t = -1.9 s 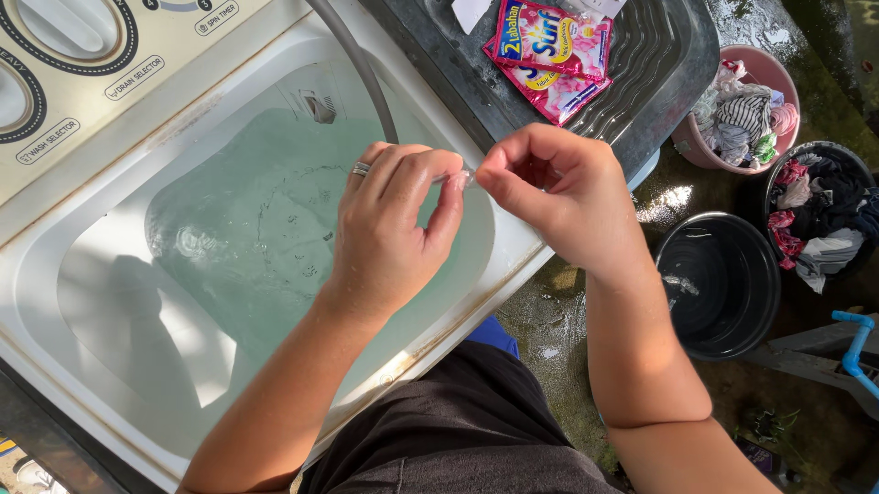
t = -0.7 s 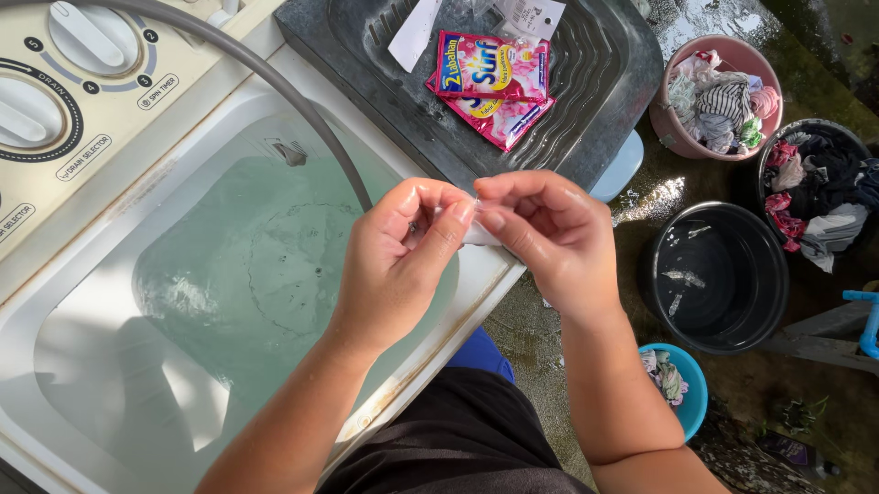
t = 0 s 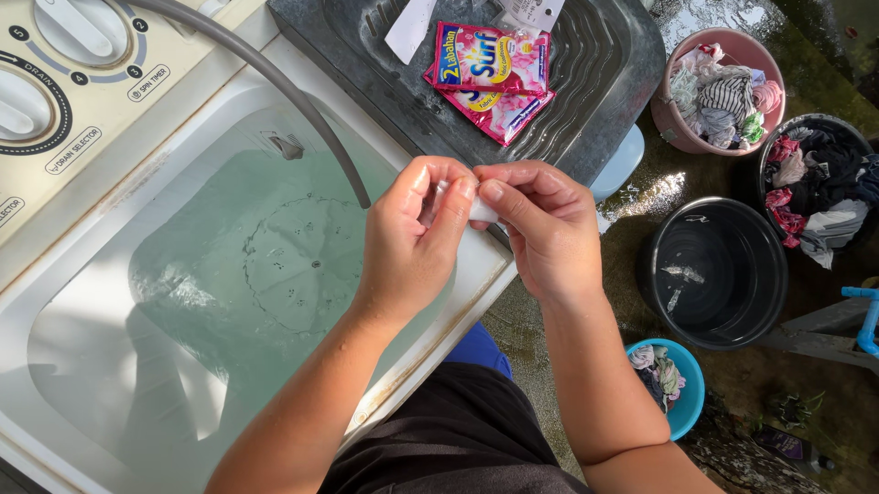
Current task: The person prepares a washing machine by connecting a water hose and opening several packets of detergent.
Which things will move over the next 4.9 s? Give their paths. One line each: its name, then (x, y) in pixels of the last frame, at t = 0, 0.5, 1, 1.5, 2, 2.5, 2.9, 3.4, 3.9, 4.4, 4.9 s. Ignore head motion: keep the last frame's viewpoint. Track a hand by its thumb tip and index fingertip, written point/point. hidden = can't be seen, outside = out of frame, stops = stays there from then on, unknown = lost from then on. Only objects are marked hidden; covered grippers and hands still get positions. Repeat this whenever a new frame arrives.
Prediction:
small clear packet of white powder: (474, 207) (510, 201) (588, 212) (404, 210) (353, 254) (360, 255) (368, 231) (377, 231) (378, 231) (378, 225) (382, 222)
left hand: (468, 184)/(471, 187) (507, 183)/(507, 190) (592, 196)/(583, 194) (396, 196)/(386, 206) (346, 262)/(334, 258) (358, 258)/(351, 241) (360, 236)/(363, 235) (369, 238)/(378, 238) (379, 233)/(386, 230) (381, 223)/(388, 224) (348, 211)/(346, 214)
right hand: (496, 189)/(489, 174) (538, 199)/(555, 179) (627, 207)/(626, 208) (654, 266)/(682, 252) (357, 249)/(350, 240) (363, 249)/(368, 253) (372, 224)/(377, 226) (373, 224)/(379, 227) (377, 217)/(381, 221) stops

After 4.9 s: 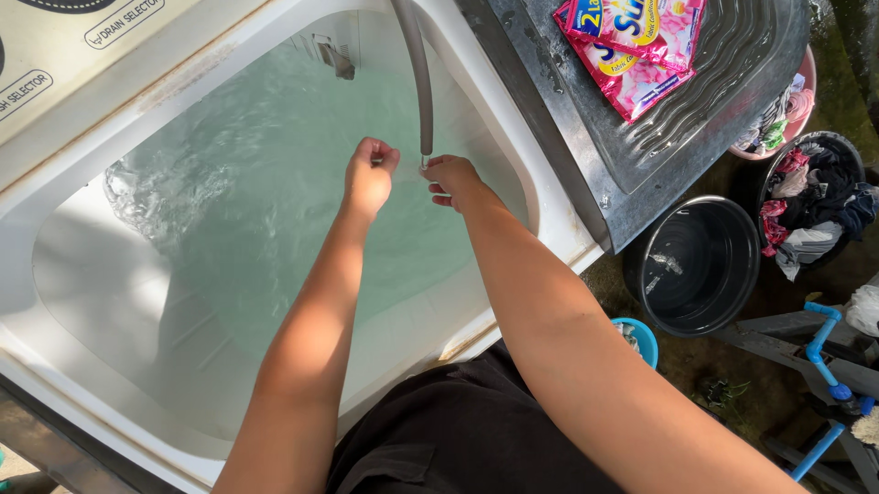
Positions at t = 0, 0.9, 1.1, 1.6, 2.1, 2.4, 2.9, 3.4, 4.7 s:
small clear packet of white powder: (426, 169) (424, 169) (423, 169) (399, 186) (401, 245) (423, 210) (422, 171) (411, 175) (405, 186)
left hand: (394, 151)/(390, 153) (415, 165)/(409, 171) (423, 168)/(416, 172) (386, 182)/(382, 178) (394, 238)/(379, 247) (402, 207)/(395, 199) (411, 175)/(408, 179) (393, 166)/(397, 162) (398, 182)/(403, 185)
right hand: (421, 170)/(427, 167) (421, 165)/(428, 167) (422, 165)/(423, 168) (394, 183)/(397, 183) (385, 225)/(387, 228) (419, 191)/(420, 196) (430, 176)/(433, 170) (427, 166)/(418, 165) (412, 139)/(408, 156)

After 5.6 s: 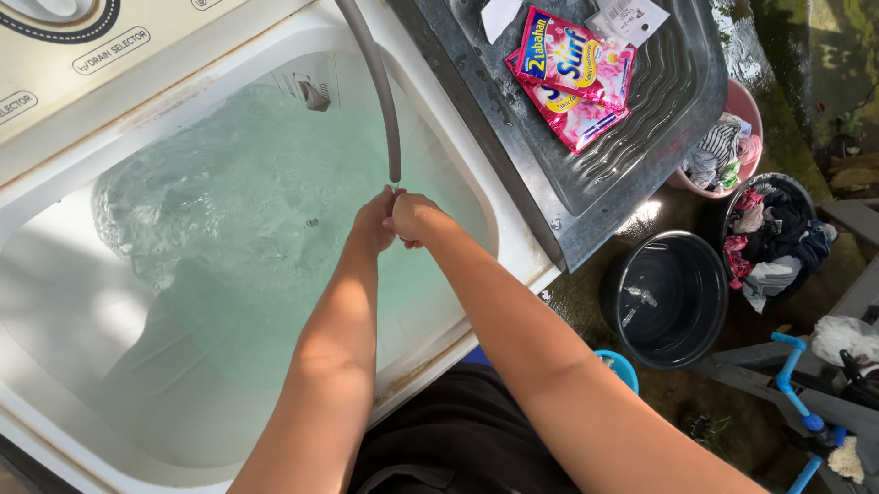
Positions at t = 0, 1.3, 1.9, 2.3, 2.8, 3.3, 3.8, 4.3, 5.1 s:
left hand: (385, 189)/(398, 192) outside outside outside outside outside outside outside outside
right hand: (389, 225)/(398, 223) outside outside outside outside outside outside outside outside

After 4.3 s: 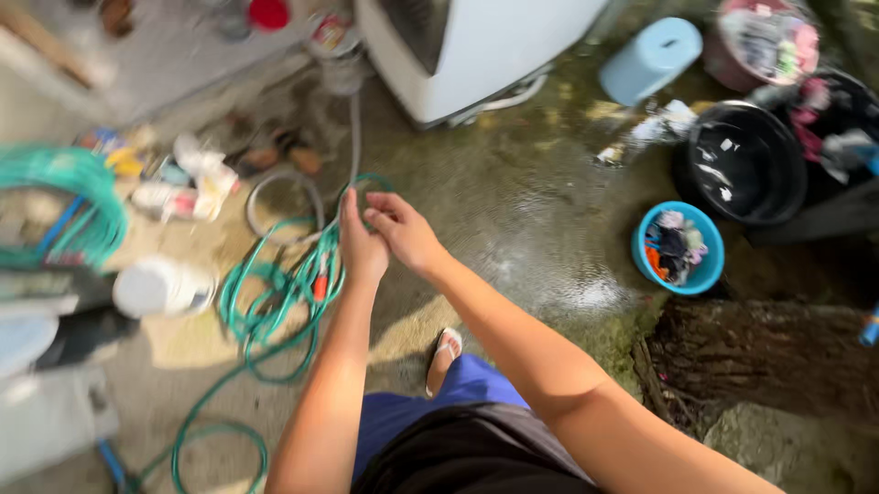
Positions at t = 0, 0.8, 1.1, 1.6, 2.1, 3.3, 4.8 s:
left hand: (378, 212)/(348, 185) outside outside outside outside outside outside/(472, 5)
right hand: (368, 211)/(365, 196) outside outside outside outside outside outside

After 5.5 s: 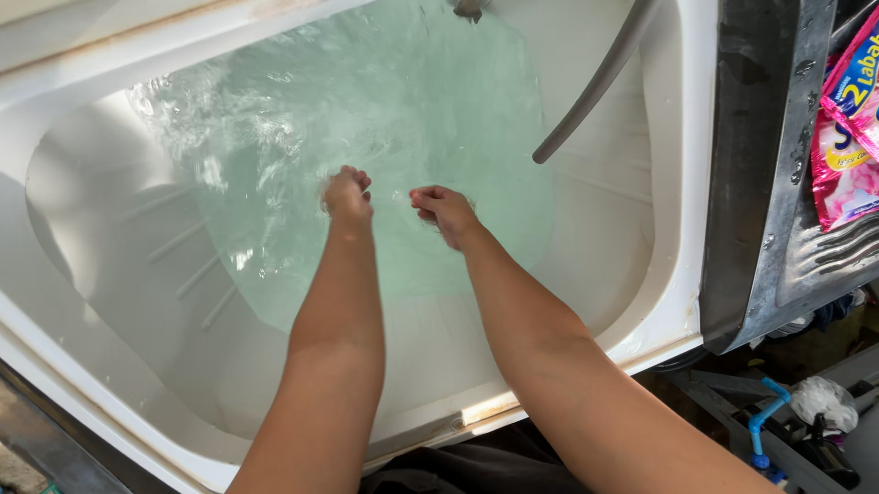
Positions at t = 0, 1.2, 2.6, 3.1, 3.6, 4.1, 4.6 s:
small clear packet of white powder: (409, 200) hidden hidden (644, 110) (876, 42) outside outside
pink Surf sachet: (861, 85) (861, 85) (861, 85) (861, 85) (861, 85) (861, 105) outside
pink Surf sachet: (846, 170) (846, 170) (846, 170) (846, 170) (846, 170) (846, 170) outside
left hand: (357, 171)/(363, 174) (355, 230)/(341, 231) (371, 229)/(374, 207) (446, 175)/(421, 101) (694, 156)/(688, 123) (871, 165)/outside outside
right hand: (416, 193)/(416, 195) (462, 192)/(468, 179) (420, 203)/(422, 201) (647, 100)/(659, 64) unknown

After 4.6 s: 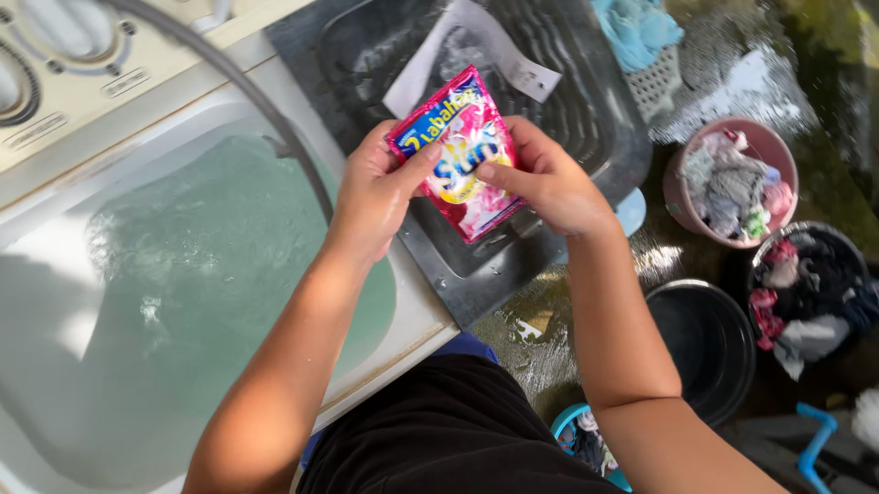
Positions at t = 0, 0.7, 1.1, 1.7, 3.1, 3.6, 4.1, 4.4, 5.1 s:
pink Surf sachet: (456, 151) (474, 79) outside outside outside outside outside outside outside
pink Surf sachet: (464, 176) (422, 191) outside outside outside outside outside outside outside
left hand: (433, 140)/(435, 133) (385, 209)/(389, 191) outside outside outside outside outside outside outside
right hand: (486, 170)/(482, 139) (488, 124)/(490, 79) outside outside outside outside outside outside outside

